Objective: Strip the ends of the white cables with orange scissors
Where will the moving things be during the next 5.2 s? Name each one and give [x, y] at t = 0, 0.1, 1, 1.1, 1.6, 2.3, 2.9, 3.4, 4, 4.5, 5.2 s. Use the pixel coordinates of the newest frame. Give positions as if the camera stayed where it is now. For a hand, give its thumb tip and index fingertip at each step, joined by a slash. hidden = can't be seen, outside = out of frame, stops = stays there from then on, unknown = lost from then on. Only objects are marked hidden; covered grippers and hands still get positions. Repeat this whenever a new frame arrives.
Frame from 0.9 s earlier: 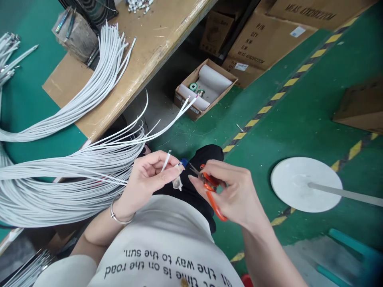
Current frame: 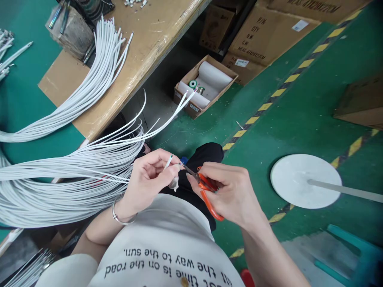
orange-handled scissors: [203, 184] [203, 184] [271, 159] [253, 162] [202, 184] [203, 185] [209, 181] [232, 170] [207, 179] [203, 181] [199, 178]
left hand: [187, 165]/[179, 168] [187, 165]/[180, 169] [178, 169]/[178, 174] [176, 169]/[177, 173] [178, 169]/[180, 173] [180, 168]/[180, 174] [180, 167]/[182, 173] [175, 161]/[181, 160] [177, 162]/[181, 166] stops
right hand: [194, 176]/[222, 192] [196, 176]/[223, 192] [229, 151]/[236, 178] [229, 149]/[238, 174] [189, 177]/[213, 190] [196, 180]/[219, 192] [199, 173]/[228, 187] [209, 158]/[235, 183] [196, 173]/[226, 188] [197, 175]/[222, 188] [196, 169]/[208, 192]

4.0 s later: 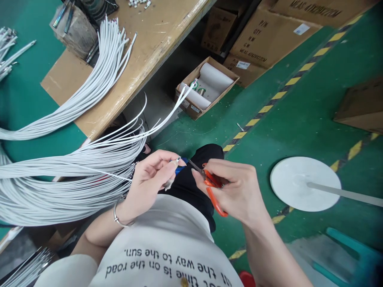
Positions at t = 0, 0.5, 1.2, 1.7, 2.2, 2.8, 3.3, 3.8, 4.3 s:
orange-handled scissors: [208, 180] [204, 182] [200, 179] [236, 166] [205, 186] [207, 188] [206, 186] [258, 159] [247, 165]
long white cable bundle: [53, 165] [53, 165] [53, 165] [53, 165] [53, 165] [53, 165] [53, 165] [53, 165] [40, 168]
left hand: [179, 162]/[182, 166] [180, 163]/[181, 167] [180, 164]/[184, 167] [178, 168]/[183, 174] [182, 170]/[184, 175] [182, 171]/[183, 176] [182, 172]/[185, 176] [150, 167]/[148, 145] [116, 175]/[115, 149]
right hand: [197, 173]/[228, 189] [198, 175]/[223, 189] [197, 169]/[210, 193] [213, 155]/[230, 175] [193, 178]/[216, 191] [197, 182]/[221, 195] [199, 178]/[227, 195] [231, 150]/[248, 171] [223, 160]/[241, 174]

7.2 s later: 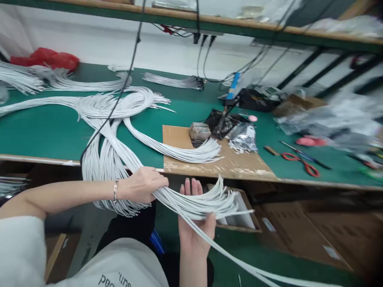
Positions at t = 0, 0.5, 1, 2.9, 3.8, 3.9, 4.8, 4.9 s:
long white cable bundle: [132, 161] [132, 163] [133, 163] [147, 126] stops
slim coiled white cable bundle: [132, 108] [132, 108] [132, 108] [132, 108] [132, 108] [137, 105] [140, 92] [141, 87]
left hand: [161, 189]/[164, 191] [176, 198]/[156, 193] [170, 215]/[160, 197] [109, 89]/[114, 105] [124, 123]/[124, 119] [124, 124]/[124, 120] [126, 118]/[125, 114] [124, 113]/[122, 109]
right hand: [215, 207]/[199, 186] [215, 222]/[208, 197] [211, 196]/[217, 192] [179, 179]/[175, 185] [150, 111]/[151, 118] [150, 110]/[149, 114] [148, 78]/[147, 81] [150, 76]/[151, 79]

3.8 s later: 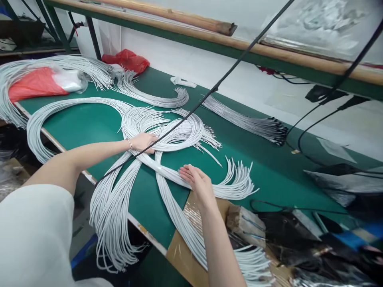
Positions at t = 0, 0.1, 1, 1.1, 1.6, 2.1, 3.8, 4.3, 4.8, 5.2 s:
slim coiled white cable bundle: [174, 146] [176, 142] [187, 132] [190, 128] [203, 120] [191, 115] [211, 119] [205, 116] [200, 114] [200, 114]
left hand: [154, 151]/[156, 145] [153, 152]/[156, 145] [157, 150]/[159, 143] [157, 148]/[158, 138] [155, 122]/[159, 131] [154, 85]/[153, 84] [200, 116]/[199, 108] [200, 117]/[197, 109] [191, 109]/[186, 106] [182, 124]/[173, 119]
right hand: [187, 161]/[184, 166] [188, 151]/[185, 155] [206, 109]/[203, 113] [210, 110]/[209, 114] [239, 102]/[244, 115] [251, 127]/[250, 133] unknown

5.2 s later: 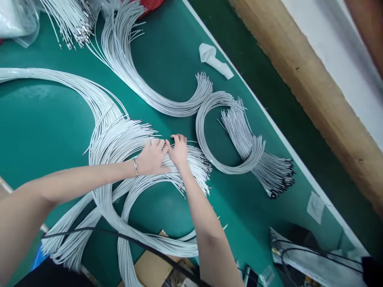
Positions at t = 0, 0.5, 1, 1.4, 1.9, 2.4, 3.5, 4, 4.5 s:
thick curved white cable bundle: [150, 97] [150, 97] [150, 97] [150, 97] [150, 97] [141, 97] [132, 183] [146, 200] [152, 213]
left hand: [172, 168]/[165, 148] [142, 175]/[153, 154] [136, 170]/[128, 152] [131, 162]/[125, 151] [159, 117]/[166, 91] [157, 115]/[156, 107] [101, 84]/[115, 93] [152, 114]/[154, 117] [176, 157]/[172, 132]
right hand: [166, 140]/[170, 138] [162, 140]/[164, 146] [183, 153]/[187, 150] [158, 155]/[160, 155] [152, 135]/[153, 136] [153, 132]/[152, 135] [183, 189]/[184, 185] [222, 226]/[215, 216] [219, 254]/[208, 238]

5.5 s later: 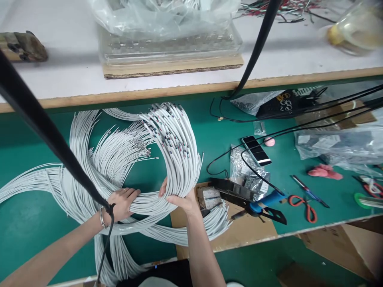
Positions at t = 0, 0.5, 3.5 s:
thick curved white cable bundle: [141, 204] [142, 192] [142, 184]
left hand: [136, 204]/[141, 193] [141, 197]/[140, 187] outside/[6, 133]
right hand: [166, 200]/[162, 189] [179, 156]/[174, 152] unknown

